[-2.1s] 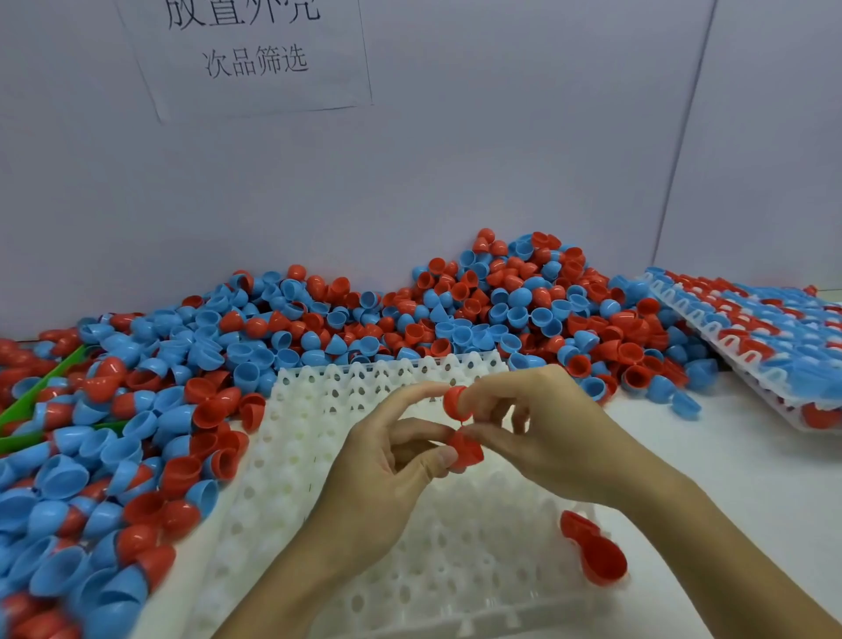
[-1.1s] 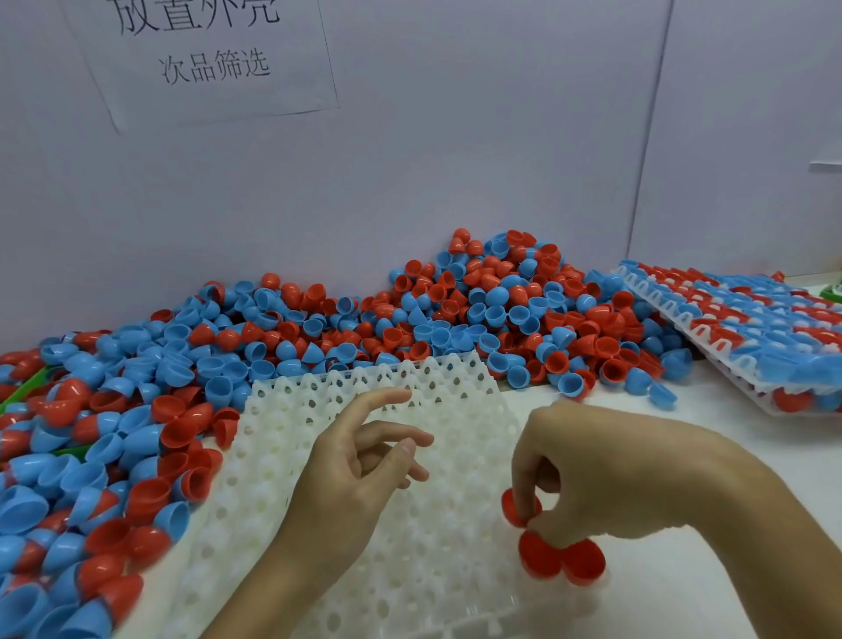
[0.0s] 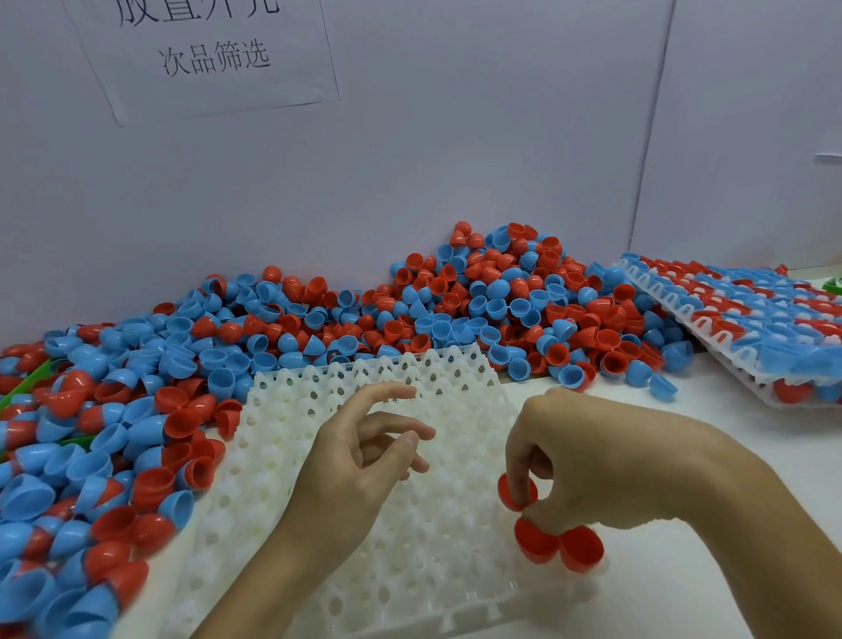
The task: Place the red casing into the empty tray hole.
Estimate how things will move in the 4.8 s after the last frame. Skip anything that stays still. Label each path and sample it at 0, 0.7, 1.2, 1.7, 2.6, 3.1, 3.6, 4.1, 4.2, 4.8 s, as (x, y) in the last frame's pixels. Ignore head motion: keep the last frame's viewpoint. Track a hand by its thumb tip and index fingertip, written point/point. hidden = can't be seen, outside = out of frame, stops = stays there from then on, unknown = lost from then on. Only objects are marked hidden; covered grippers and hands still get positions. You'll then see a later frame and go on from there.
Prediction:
red hinged casing: (528, 518) (528, 537) (529, 540) (526, 550) (527, 530) stops
left hand: (409, 432)/(415, 394) (560, 562)/(529, 499) (563, 578)/(528, 487) (566, 573)/(526, 504) (534, 404)/(512, 394) (501, 371)/(503, 322) (519, 319)/(514, 282) (575, 387)/(594, 334) (573, 387)/(593, 331) (569, 364)/(575, 331)
right hand: (517, 512)/(504, 496) (518, 522)/(504, 498) (520, 535)/(503, 513) (517, 539)/(494, 505) (541, 371)/(531, 382) (548, 371)/(534, 373) (606, 351)/(622, 326) (593, 353)/(597, 333) (591, 353)/(591, 338) (592, 354)/(605, 329)

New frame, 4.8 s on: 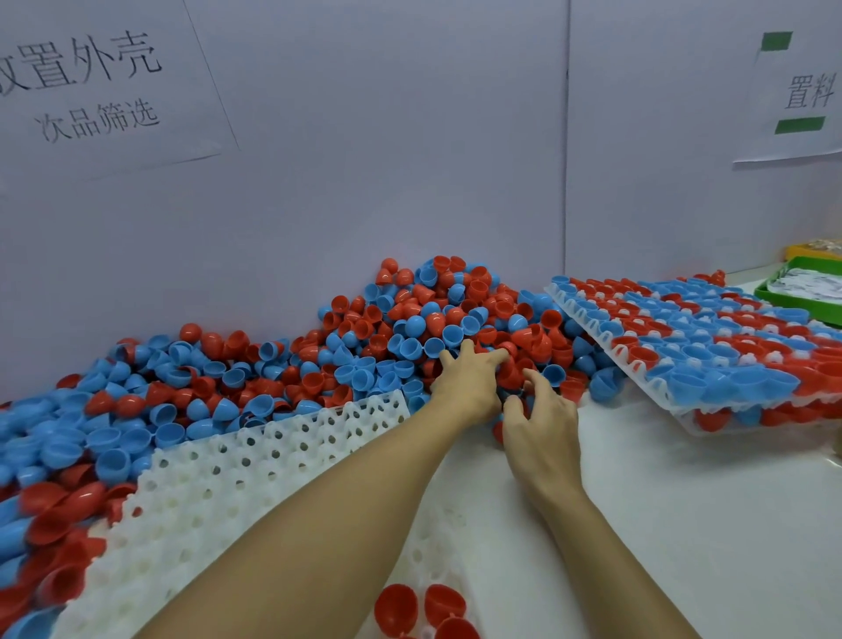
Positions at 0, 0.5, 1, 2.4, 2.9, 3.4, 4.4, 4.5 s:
handful of red and blue casings: (507, 375) (456, 315) (220, 436) (124, 484) (152, 490) (162, 490) (207, 530) (185, 524)
red hinged casing: hidden hidden hidden (228, 464) (271, 617) outside outside outside
red hinged casing: hidden hidden hidden hidden hidden hidden (274, 465) (298, 449)
left hand: (498, 402)/(503, 365) (469, 338)/(463, 322) (242, 437)/(235, 416) (161, 480)/(163, 450) (186, 484)/(192, 453) (210, 482)/(193, 457) (249, 553)/(233, 527) (237, 540)/(225, 509)
right hand: (513, 392)/(527, 363) (515, 394)/(524, 364) (468, 388)/(459, 356) (282, 446)/(262, 450) (316, 580)/(312, 573) (322, 591)/(331, 568) (277, 433)/(279, 433) (298, 416)/(290, 415)

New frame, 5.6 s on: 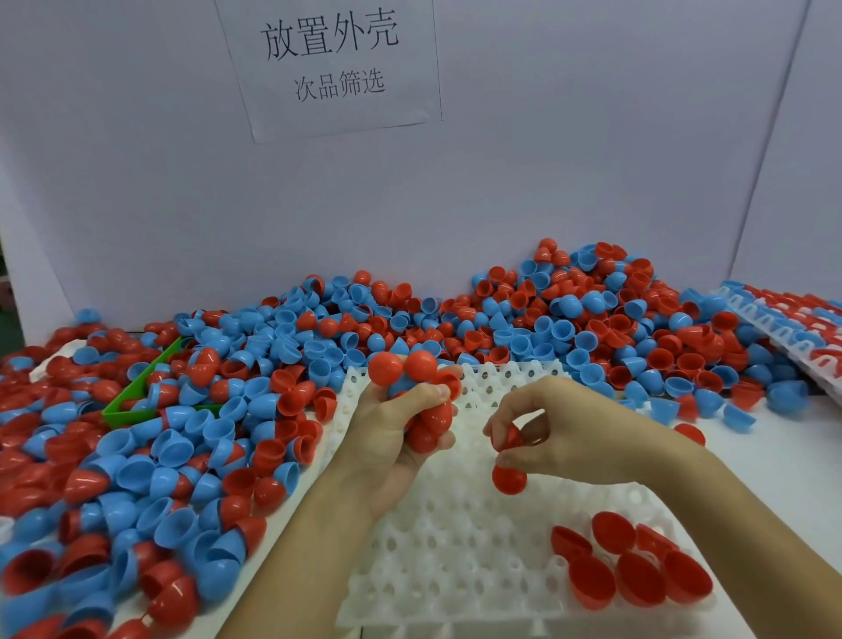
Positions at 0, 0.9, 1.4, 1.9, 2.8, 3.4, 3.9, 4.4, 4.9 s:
handful of red and blue casings: (418, 393) (417, 395) (418, 396) (422, 396) (447, 413) (417, 395) (417, 392) (428, 397) (446, 418)
red hinged casing: (509, 461) (506, 462) (518, 506) (537, 568) stops
red hinged casing: hidden hidden hidden hidden (471, 419) (492, 485) (490, 572) stops
blue hinged casing: hidden hidden hidden hidden hidden hidden hidden (424, 388) (445, 391)
left hand: (453, 393)/(450, 367) (455, 394)/(448, 367) (456, 395)/(448, 365) (459, 396)/(451, 366) (477, 425)/(467, 402) (451, 414)/(443, 383) (455, 408)/(441, 379) (465, 406)/(451, 368) (486, 414)/(483, 369)

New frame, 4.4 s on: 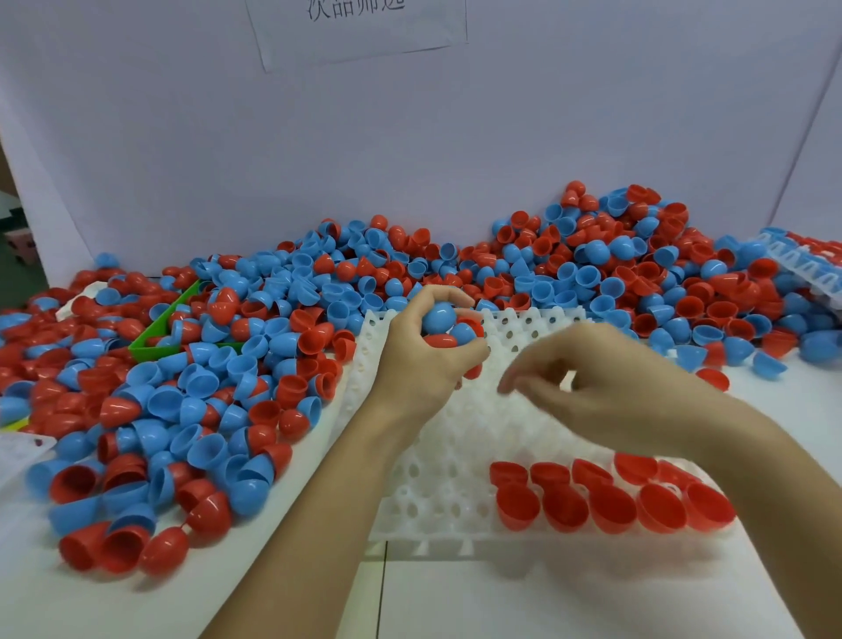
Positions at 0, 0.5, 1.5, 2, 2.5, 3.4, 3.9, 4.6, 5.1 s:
handful of red and blue casings: (451, 333) (471, 350) (451, 339) (462, 349) (466, 380) (459, 374) (448, 382) (426, 359) (417, 355)
blue hinged casing: (447, 324) (470, 324) (444, 324) (458, 329) (505, 321) (504, 382) (500, 332) (488, 348) (467, 499)
left hand: (488, 343)/(475, 304) (513, 347)/(511, 302) (483, 337)/(469, 312) (496, 347)/(486, 307) (507, 366)/(504, 303) (491, 363)/(503, 331) (479, 359)/(496, 348) (448, 328)/(456, 323) (435, 317)/(435, 316)
right hand: (513, 378)/(494, 396) (522, 329)/(517, 328) (389, 248)/(368, 202) (490, 335)/(460, 325) (499, 324)/(488, 312) (496, 368)/(489, 351) (503, 309)/(507, 297) (489, 344)/(469, 295) (441, 489)/(395, 412)

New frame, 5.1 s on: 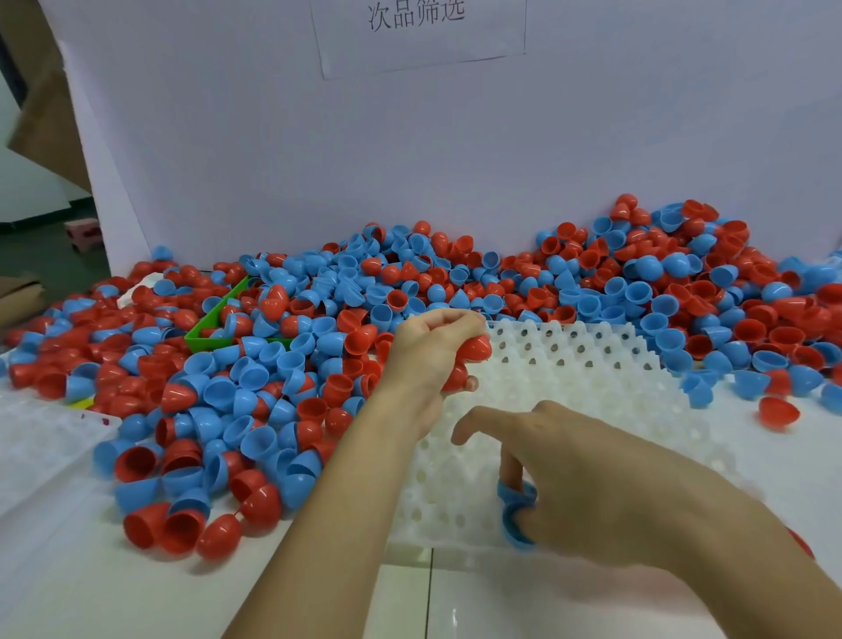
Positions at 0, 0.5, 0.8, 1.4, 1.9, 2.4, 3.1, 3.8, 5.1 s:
handful of red and blue casings: (466, 362) (471, 360) (492, 383) (478, 368) (485, 376) (446, 345) (451, 352) (474, 371) hidden
red hinged casing: hidden hidden (509, 377) (537, 334) (528, 358) (481, 445) (473, 512) stops
red hinged casing: hidden hidden hidden hidden hidden hidden (455, 341) (531, 332) (426, 505)
blue hinged casing: hidden hidden hidden hidden hidden hidden (447, 360) (475, 371) (410, 336)
left hand: (486, 325)/(487, 324) (497, 316)/(500, 324) (515, 316)/(531, 337) (507, 316)/(517, 339) (528, 325)/(536, 348) (456, 303)/(467, 318) (454, 319)/(486, 326) (507, 327)/(520, 340) (403, 314)/(426, 315)
right hand: (490, 501)/(446, 418) (506, 378)/(490, 364) (504, 360)/(509, 331) (548, 315)/(543, 332) (529, 359)/(527, 331) (473, 432)/(470, 431) (469, 438)/(474, 464) (545, 319)/(542, 316) (416, 492)/(419, 476)

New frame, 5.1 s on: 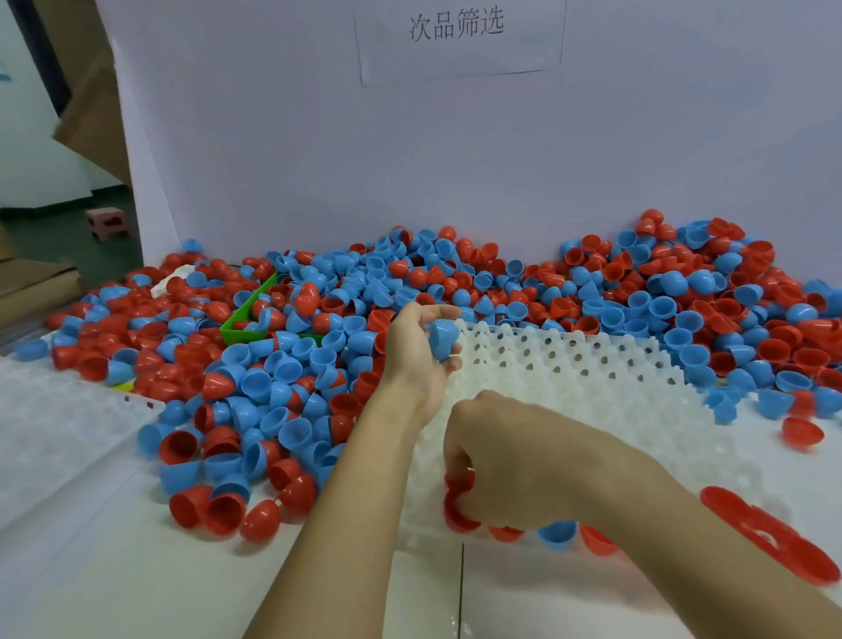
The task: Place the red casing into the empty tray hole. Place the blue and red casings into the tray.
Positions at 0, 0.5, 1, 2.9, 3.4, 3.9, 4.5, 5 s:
blue hinged casing: (443, 339) (462, 336) (500, 369) (429, 455) (424, 468) (418, 481) (418, 481) hidden
left hand: (436, 317)/(459, 319) (464, 324)/(484, 320) (528, 366)/(521, 337) (410, 317)/(419, 316) (412, 323)/(424, 318) (411, 330)/(429, 332) (523, 327)/(537, 311) (623, 320)/(586, 267)
right hand: (450, 489)/(452, 474) (497, 384)/(484, 400) (523, 364)/(522, 360) (413, 442)/(420, 435) unknown

